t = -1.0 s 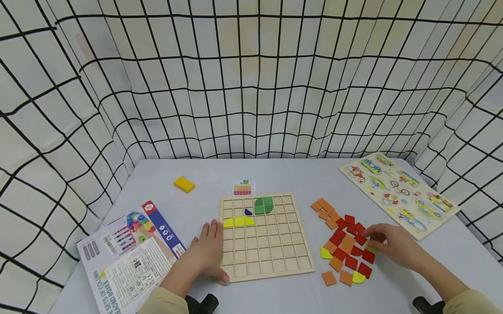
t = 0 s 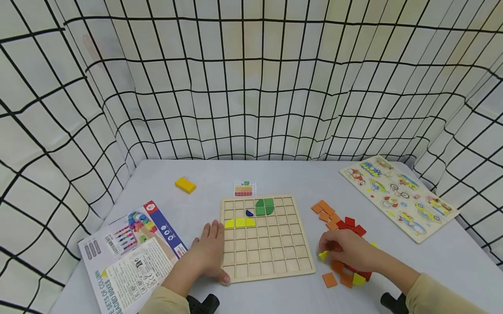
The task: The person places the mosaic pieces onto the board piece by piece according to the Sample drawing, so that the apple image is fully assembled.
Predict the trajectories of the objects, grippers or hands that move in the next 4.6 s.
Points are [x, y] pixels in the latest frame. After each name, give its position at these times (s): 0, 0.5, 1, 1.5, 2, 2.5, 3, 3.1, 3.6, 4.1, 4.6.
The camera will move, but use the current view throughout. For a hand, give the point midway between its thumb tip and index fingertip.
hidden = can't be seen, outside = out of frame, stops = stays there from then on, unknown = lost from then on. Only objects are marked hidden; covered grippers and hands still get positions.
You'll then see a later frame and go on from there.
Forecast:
yellow quarter-circle tile: [323, 256] [281, 227] [262, 223] stops
yellow mosaic tile: [374, 245] [374, 245] [374, 245] [374, 245] [374, 245] [374, 245] [372, 248] [373, 248] [373, 243] [307, 219] [274, 220]
right hand: [310, 252] [273, 223] [253, 218] [251, 219] [255, 218] [323, 215] [357, 244] [359, 246] [360, 242] [299, 218] [265, 215]

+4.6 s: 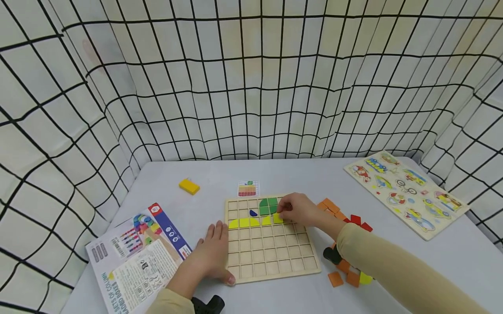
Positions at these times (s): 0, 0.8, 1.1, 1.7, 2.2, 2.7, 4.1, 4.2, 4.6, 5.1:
yellow quarter-circle tile: [365, 279] [365, 279] [365, 279] [364, 278] [369, 282] [355, 238] [286, 219] stops
right hand: [269, 215] [268, 216] [289, 218] [348, 274] [354, 285] [336, 241] [276, 215] [275, 216] [278, 214] [288, 212]

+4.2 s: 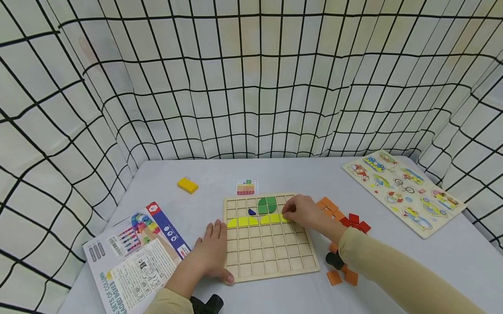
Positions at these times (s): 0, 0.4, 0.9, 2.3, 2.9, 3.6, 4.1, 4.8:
orange square tile: [334, 248] [334, 248] [334, 248] [334, 245] [332, 244] [288, 226] stops
right hand: [274, 215] [277, 213] [286, 211] [320, 247] [319, 241] [278, 223] [277, 225] [310, 252]

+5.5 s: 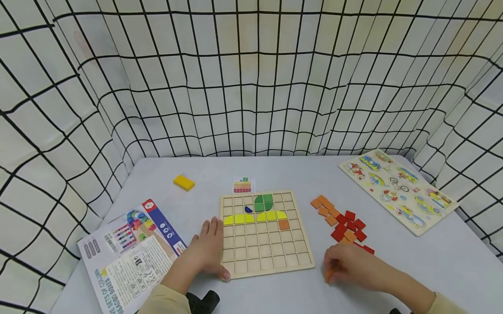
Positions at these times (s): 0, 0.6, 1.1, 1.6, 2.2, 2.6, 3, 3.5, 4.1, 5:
orange square tile: [329, 276] [288, 236] stops
orange square tile: [336, 261] [336, 261] [336, 261] [336, 261] [336, 261] [337, 260] [296, 230] [275, 225] stops
right hand: [315, 273] [280, 233] [276, 232] [276, 232] [320, 260] [321, 257] [289, 230] [265, 221] [264, 223] [323, 253]

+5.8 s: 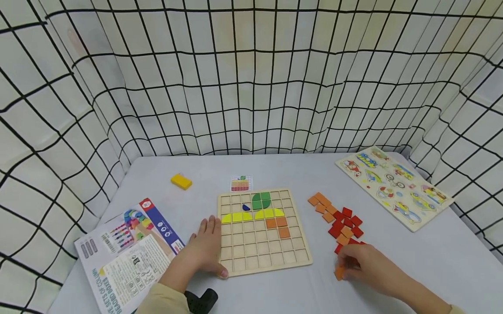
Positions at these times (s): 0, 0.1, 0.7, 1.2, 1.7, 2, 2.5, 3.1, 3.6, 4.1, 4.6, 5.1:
orange square tile: [340, 272] [339, 272] [279, 232] [272, 234] stops
orange square tile: [329, 217] [329, 217] [329, 217] [329, 217] [329, 217] [329, 217] [328, 218] [328, 219] [323, 220] [275, 218] [261, 225] [261, 226]
right hand: [329, 272] [328, 269] [272, 229] [262, 231] [260, 236] [276, 224] [317, 216] [316, 220] [313, 218] [270, 214] [250, 221] [249, 223]

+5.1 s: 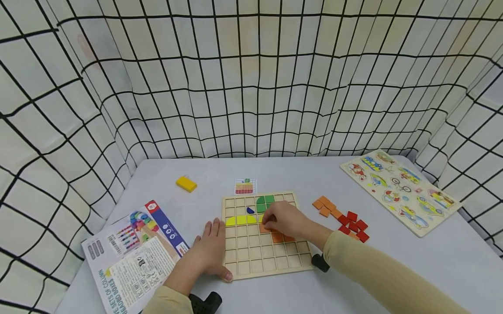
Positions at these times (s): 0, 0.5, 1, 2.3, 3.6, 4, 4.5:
orange square tile: [318, 205] [318, 205] [317, 204] [272, 227] [266, 239] stops
right hand: [253, 225] [268, 216] [304, 205] [263, 225] [268, 224] [311, 198] [311, 201]

